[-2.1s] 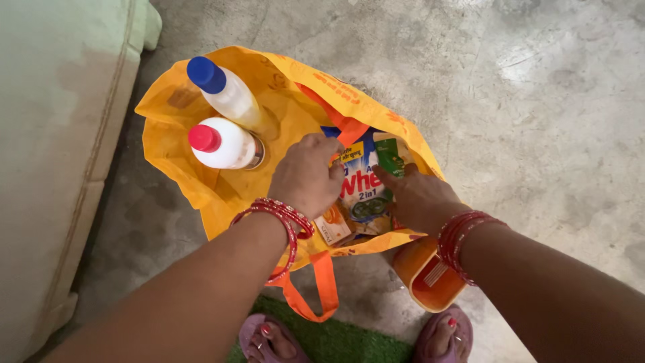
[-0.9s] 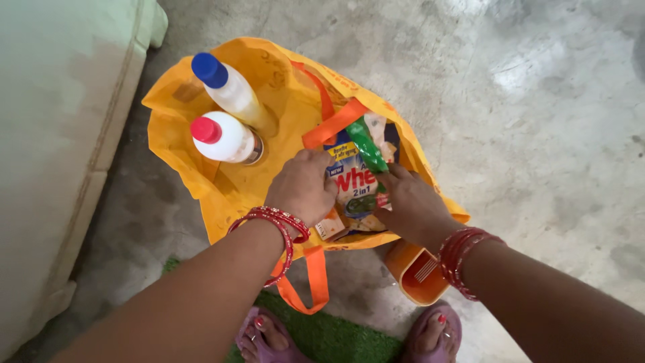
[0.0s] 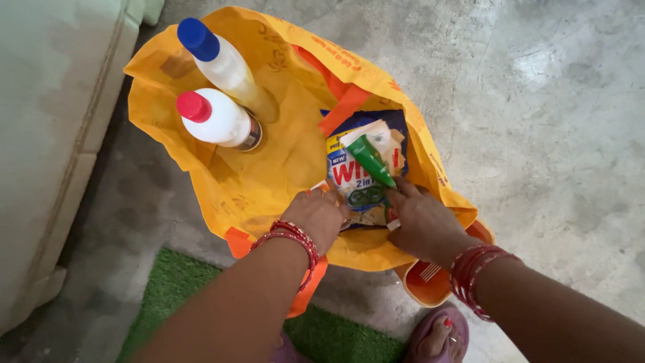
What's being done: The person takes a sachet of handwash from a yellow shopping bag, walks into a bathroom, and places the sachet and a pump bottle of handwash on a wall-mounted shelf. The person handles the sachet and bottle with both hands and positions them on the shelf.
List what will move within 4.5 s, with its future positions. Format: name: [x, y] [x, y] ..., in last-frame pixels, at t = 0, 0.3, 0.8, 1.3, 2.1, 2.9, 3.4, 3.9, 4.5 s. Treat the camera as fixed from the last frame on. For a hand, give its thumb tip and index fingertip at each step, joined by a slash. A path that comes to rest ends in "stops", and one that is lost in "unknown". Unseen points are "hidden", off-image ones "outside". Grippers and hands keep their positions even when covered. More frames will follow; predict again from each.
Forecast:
green and white Dettol handwash sachet: [377, 164] [365, 166] [361, 166] [365, 169] [398, 144] [425, 86] hidden hidden hidden
left hand: [332, 223]/[340, 216] [338, 232]/[353, 215] [341, 231]/[350, 218] [343, 206]/[359, 184] [408, 197]/[389, 152] [427, 204]/[386, 129] unknown
right hand: [395, 238]/[386, 190] [395, 238]/[382, 190] [393, 235]/[379, 187] [398, 231]/[382, 192] [409, 238]/[400, 178] [404, 197]/[401, 148] [417, 190]/[444, 80] unknown

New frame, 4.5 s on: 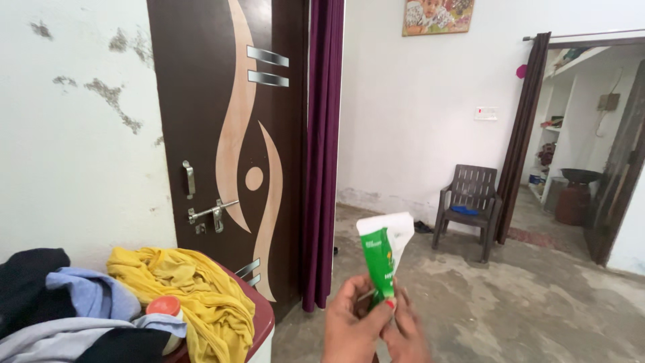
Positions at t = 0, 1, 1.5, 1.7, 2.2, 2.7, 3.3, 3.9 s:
green and white Dettol handwash sachet: [383, 264] [346, 214] [340, 235] [336, 239] [319, 266] [296, 280] [259, 298] [236, 297]
left hand: [390, 300]/[381, 278] [342, 227]/[339, 220] [276, 215]/[284, 210] [270, 224]/[277, 217] [248, 247]/[254, 246] [225, 264]/[225, 265] [178, 293]/[179, 296] [138, 291]/[144, 281]
right hand: [377, 319]/[387, 284] [383, 257]/[381, 255] [393, 259]/[390, 249] [394, 257]/[392, 251] [378, 262]/[374, 261] [363, 270]/[358, 263] [316, 274]/[312, 273] [303, 278]/[298, 274]

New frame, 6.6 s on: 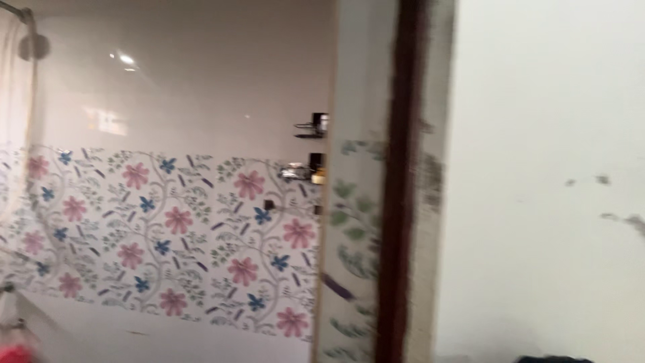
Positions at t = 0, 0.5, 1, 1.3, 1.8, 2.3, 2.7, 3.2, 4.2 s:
green and white Dettol handwash sachet: hidden hidden [239, 346] [233, 349] [238, 349] [238, 330] [237, 318] [241, 318] [249, 323]

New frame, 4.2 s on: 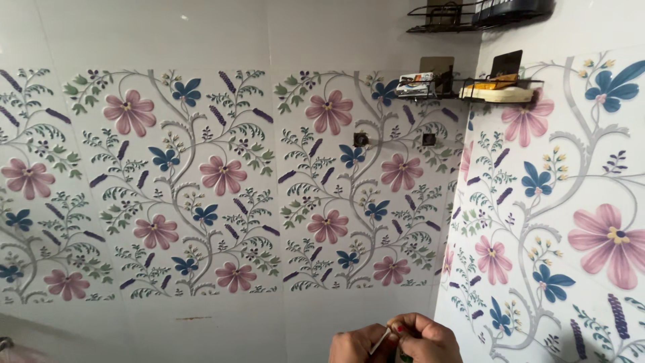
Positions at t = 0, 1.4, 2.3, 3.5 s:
green and white Dettol handwash sachet: [393, 349] [380, 349] [387, 354] outside
left hand: [391, 336]/[389, 337] [384, 349]/[380, 325] [397, 352]/[388, 342] outside
right hand: [401, 335]/[390, 327] [396, 341]/[397, 344] [402, 343]/[401, 344] outside

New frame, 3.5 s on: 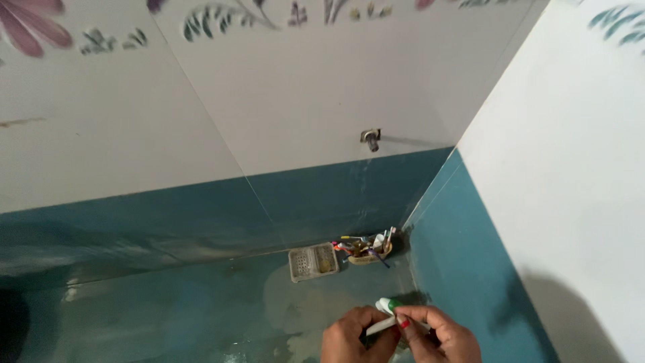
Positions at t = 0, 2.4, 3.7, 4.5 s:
green and white Dettol handwash sachet: [381, 332] [378, 287] [407, 278] [396, 302]
left hand: [394, 328]/[388, 317] [389, 279]/[385, 275] [403, 285]/[406, 271] [394, 280]/[395, 266]
right hand: [400, 315]/[397, 312] [380, 275]/[381, 274] [410, 251]/[410, 251] [397, 248]/[394, 250]

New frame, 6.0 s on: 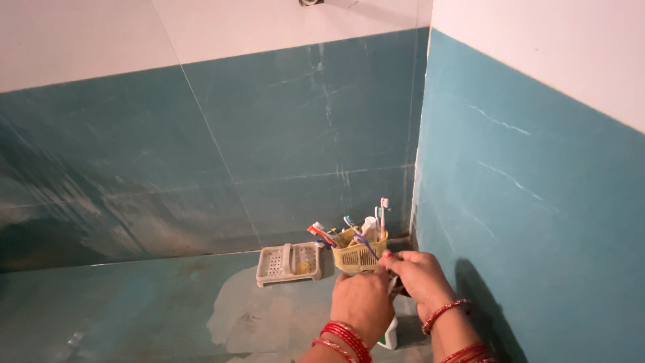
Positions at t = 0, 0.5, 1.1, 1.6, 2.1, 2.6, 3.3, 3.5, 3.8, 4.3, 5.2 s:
green and white Dettol handwash sachet: [393, 287] [382, 310] [393, 275] [399, 279] [395, 276] [392, 286] [391, 310] [390, 326] [375, 306] [407, 354] [389, 310]
left hand: [382, 292]/[382, 283] [384, 271]/[378, 273] [391, 274]/[387, 256] [393, 283]/[391, 271] [383, 281]/[382, 269] [384, 293]/[380, 282] [364, 268]/[364, 267] [366, 279]/[369, 280] [367, 279]/[368, 282] [377, 267]/[372, 274] [376, 310]/[372, 290]
right hand: [388, 253]/[383, 261] [378, 248]/[373, 253] [391, 237]/[384, 245] [397, 248]/[397, 246] [396, 252]/[398, 247] [393, 250]/[386, 256] [380, 271]/[376, 271] [372, 295]/[365, 286] [369, 312]/[367, 290] [378, 296]/[380, 286] [380, 311]/[393, 298]

